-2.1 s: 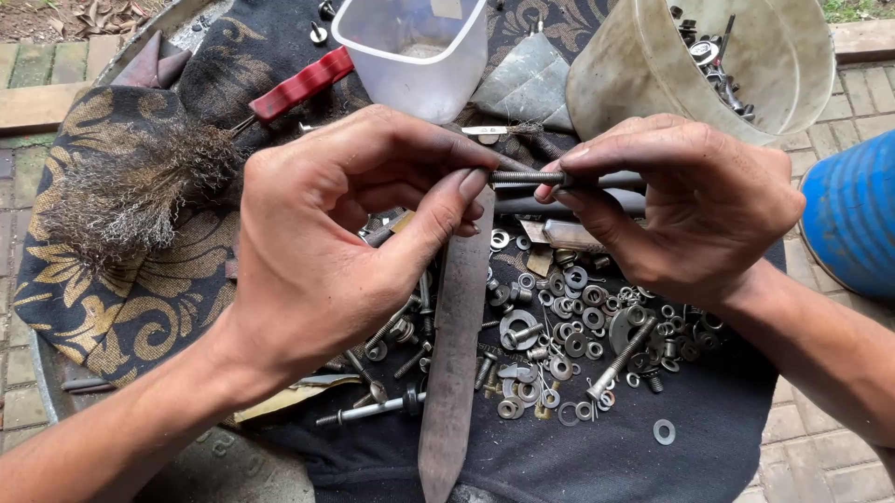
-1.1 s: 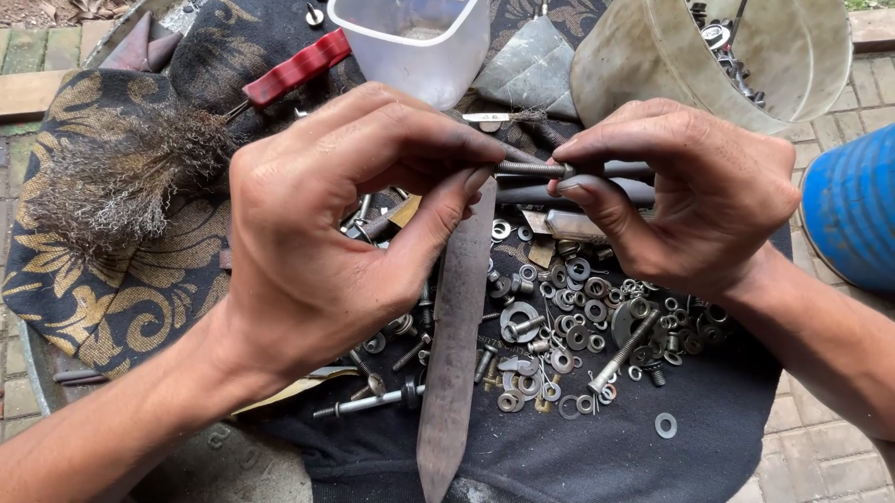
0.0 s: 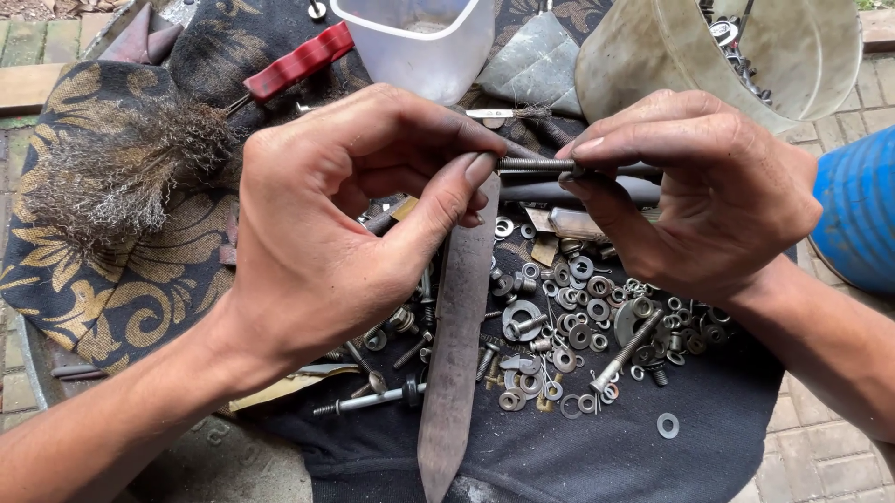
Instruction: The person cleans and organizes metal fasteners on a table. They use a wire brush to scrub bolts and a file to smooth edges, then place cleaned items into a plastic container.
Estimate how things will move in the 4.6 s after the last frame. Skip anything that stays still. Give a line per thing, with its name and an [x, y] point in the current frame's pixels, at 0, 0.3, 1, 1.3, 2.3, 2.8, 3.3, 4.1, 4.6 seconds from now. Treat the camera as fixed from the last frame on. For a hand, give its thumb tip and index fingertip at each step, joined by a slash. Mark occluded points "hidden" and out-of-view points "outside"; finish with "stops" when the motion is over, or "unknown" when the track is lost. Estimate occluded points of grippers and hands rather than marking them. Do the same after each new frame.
threaded steel bolt: [530, 165] [530, 165] [539, 190] [536, 181] [545, 189] [546, 189] [542, 185] [545, 212] [535, 185]
small steel nut: [578, 166] [577, 167] [577, 187] [574, 178] [585, 189] [588, 188] [581, 184] [579, 211] [570, 177]
left hand: [489, 160]/[499, 147] [485, 162]/[497, 147] [519, 190]/[509, 183] [508, 181]/[492, 190] [514, 188]/[502, 204] [514, 191]/[502, 206] [512, 186]/[500, 206] [524, 209]/[510, 214] [516, 186]/[483, 199]
right hand: [568, 162]/[606, 144] [559, 169]/[591, 142] [576, 188]/[575, 162] [557, 183]/[586, 150] [570, 198]/[591, 157] [569, 196]/[588, 156] [561, 190]/[585, 158] [584, 201]/[578, 223] [564, 188]/[557, 178]

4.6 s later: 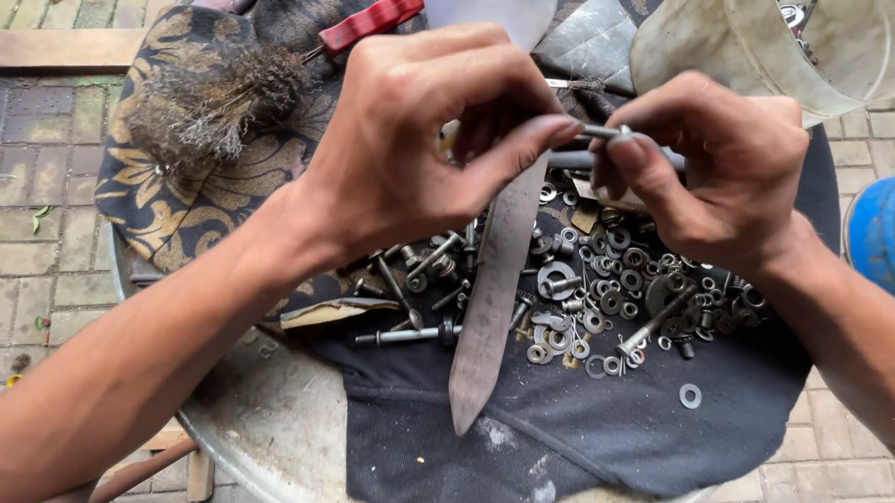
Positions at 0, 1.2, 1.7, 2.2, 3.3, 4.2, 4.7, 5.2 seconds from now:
small steel nut: [624, 133] hidden hidden hidden [602, 113] [589, 186] [585, 190] hidden
slim dark steel bolt: hidden hidden hidden hidden [524, 160] [529, 193] [565, 186] hidden
left hand: [580, 122]/[547, 132] [390, 172]/[442, 191] [413, 199]/[390, 175] [385, 188]/[370, 194] [520, 181]/[509, 174] [512, 195]/[538, 178] [560, 207]/[570, 180] [579, 193]/[586, 169]
right hand: [619, 140]/[610, 136] [606, 136]/[621, 124] [571, 144]/[595, 132] unknown

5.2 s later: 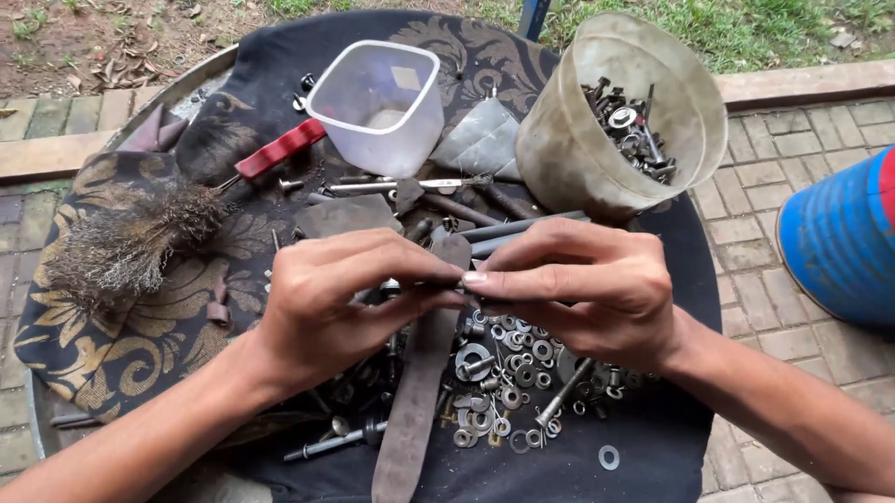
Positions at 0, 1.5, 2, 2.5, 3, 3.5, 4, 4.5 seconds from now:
small steel nut: hidden [491, 317] [499, 318] [495, 315] [493, 323] [498, 330] [494, 326] [509, 298]
slim dark steel bolt: hidden [455, 321] [465, 322] [456, 321] [459, 328] [465, 333] [461, 331] [462, 304]
left hand: [452, 296]/[454, 277] [466, 324]/[456, 310] [464, 329]/[454, 312] [458, 326]/[448, 313] [464, 333]/[457, 323] [468, 337]/[462, 325] [469, 336]/[461, 324] [453, 309]/[447, 300]
right hand: [495, 293]/[476, 279] [493, 321]/[490, 292] [502, 325]/[500, 295] [494, 325]/[495, 292] [506, 339]/[488, 311] [511, 344]/[491, 308] [492, 344]/[487, 306] [504, 308]/[499, 283]

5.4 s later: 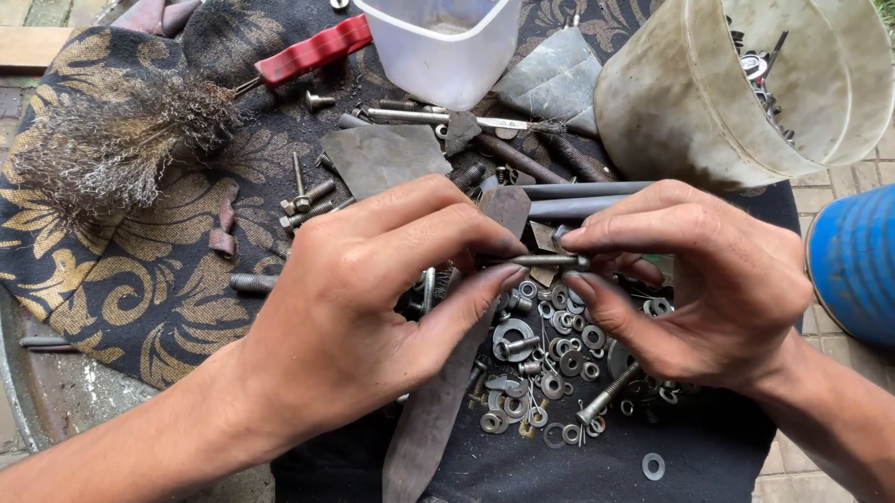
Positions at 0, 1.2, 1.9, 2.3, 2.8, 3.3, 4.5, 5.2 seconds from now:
small steel nut: [582, 261] [547, 279] [553, 276] [566, 293] [567, 308] [542, 250] [559, 318] [559, 324]
slim dark steel bolt: [534, 260] [519, 277] [508, 275] [537, 295] [541, 306] [498, 250] [545, 316] [545, 321]
small tan sandpaper scrap: [543, 275] [543, 275] [543, 275] [543, 275] [543, 275] hidden [563, 309] [565, 310]
left hand: [520, 268]/[512, 260] [506, 271]/[499, 279] [515, 277]/[507, 273] [535, 297]/[523, 292] [527, 302]/[510, 315] [509, 254]/[503, 241] [514, 294]/[536, 307] [508, 298]/[534, 309]
right hand: [569, 264]/[588, 231] [536, 288]/[539, 257] [579, 276]/[588, 222] [558, 301]/[569, 270] [559, 321]/[564, 285] [560, 267]/[558, 264] [619, 359]/[568, 322] [605, 362]/[559, 335]

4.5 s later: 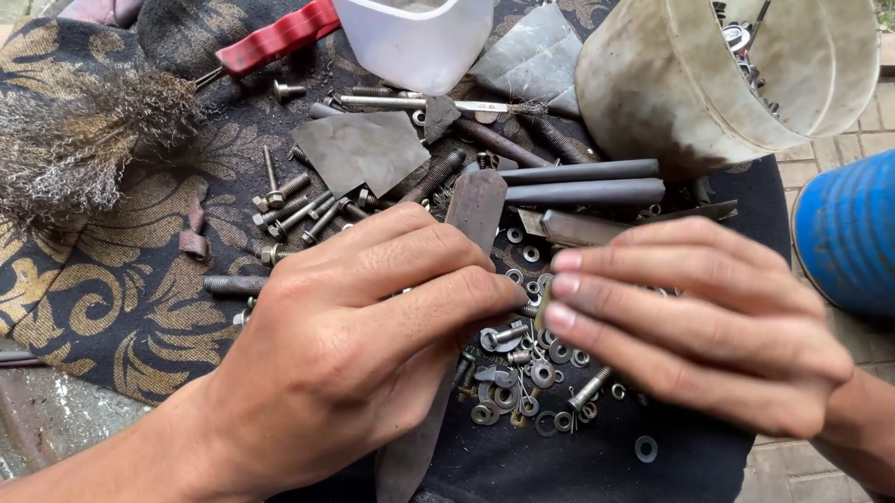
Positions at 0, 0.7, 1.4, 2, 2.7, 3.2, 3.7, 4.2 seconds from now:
small steel nut: [538, 312] [540, 318] [537, 330] [547, 328] [556, 346] [556, 343] [566, 338] [565, 350]
slim dark steel bolt: [524, 310] [525, 315] [526, 326] [533, 327] [538, 343] [542, 343] [538, 339] [541, 349]
small tan sandpaper scrap: [545, 300] [547, 302] [552, 312] [561, 315] [567, 326] [579, 317] [592, 309] [572, 339]
left hand: [490, 289]/[516, 301] [485, 293]/[514, 303] [485, 300]/[515, 308] [508, 320]/[522, 317] [522, 338]/[523, 332] [527, 339]/[510, 347] [528, 350]/[519, 344] [530, 350]/[538, 354]
right hand: [604, 349]/[551, 313] [590, 353]/[542, 327] [603, 345]/[550, 322] [608, 370]/[559, 347] [618, 370]/[562, 359] [617, 385]/[560, 367] [642, 362]/[607, 331] [634, 392]/[582, 375]

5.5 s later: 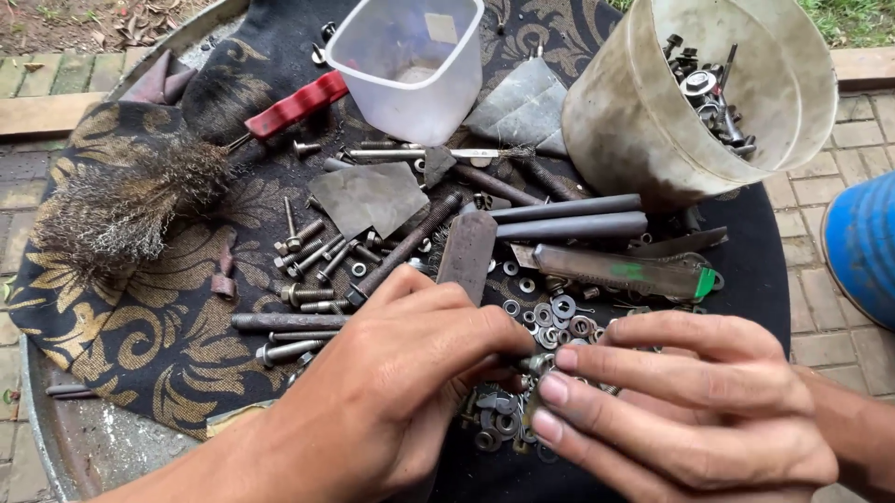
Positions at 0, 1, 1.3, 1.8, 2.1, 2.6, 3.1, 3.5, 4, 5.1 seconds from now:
small steel nut: [540, 363] [499, 294] [432, 176] [404, 171] [420, 172] [446, 175] [408, 200] [419, 202] [429, 236] [432, 216]
slim dark steel bolt: [524, 363] [485, 292] [417, 176] [393, 174] [410, 175] [437, 176] [421, 191] [408, 202] [419, 235] [413, 214]
small tan sandpaper scrap: [536, 401] [540, 318] [542, 294] hidden hidden hidden hidden hidden hidden hidden
rolled gray sandpaper sheet: [568, 218] [568, 218] [568, 218] [529, 242] [508, 222] [516, 191] [519, 208] [509, 222] [510, 234] [497, 165]
left hand: [474, 350]/[524, 348] [458, 294]/[487, 284] [407, 185]/[408, 183] [391, 186]/[382, 173] [385, 203]/[394, 186] [420, 196]/[433, 164] [388, 191]/[399, 192] [403, 207]/[408, 196] [419, 223]/[420, 216] [422, 228]/[430, 205]
right hand: [590, 422]/[538, 402] [570, 247]/[553, 238] [565, 213]/[562, 183] [527, 251]/[520, 213] [530, 227]/[526, 208] [518, 216]/[537, 184] [539, 208]/[523, 180] [530, 231]/[511, 200] [556, 231]/[509, 208] [488, 206]/[477, 182]

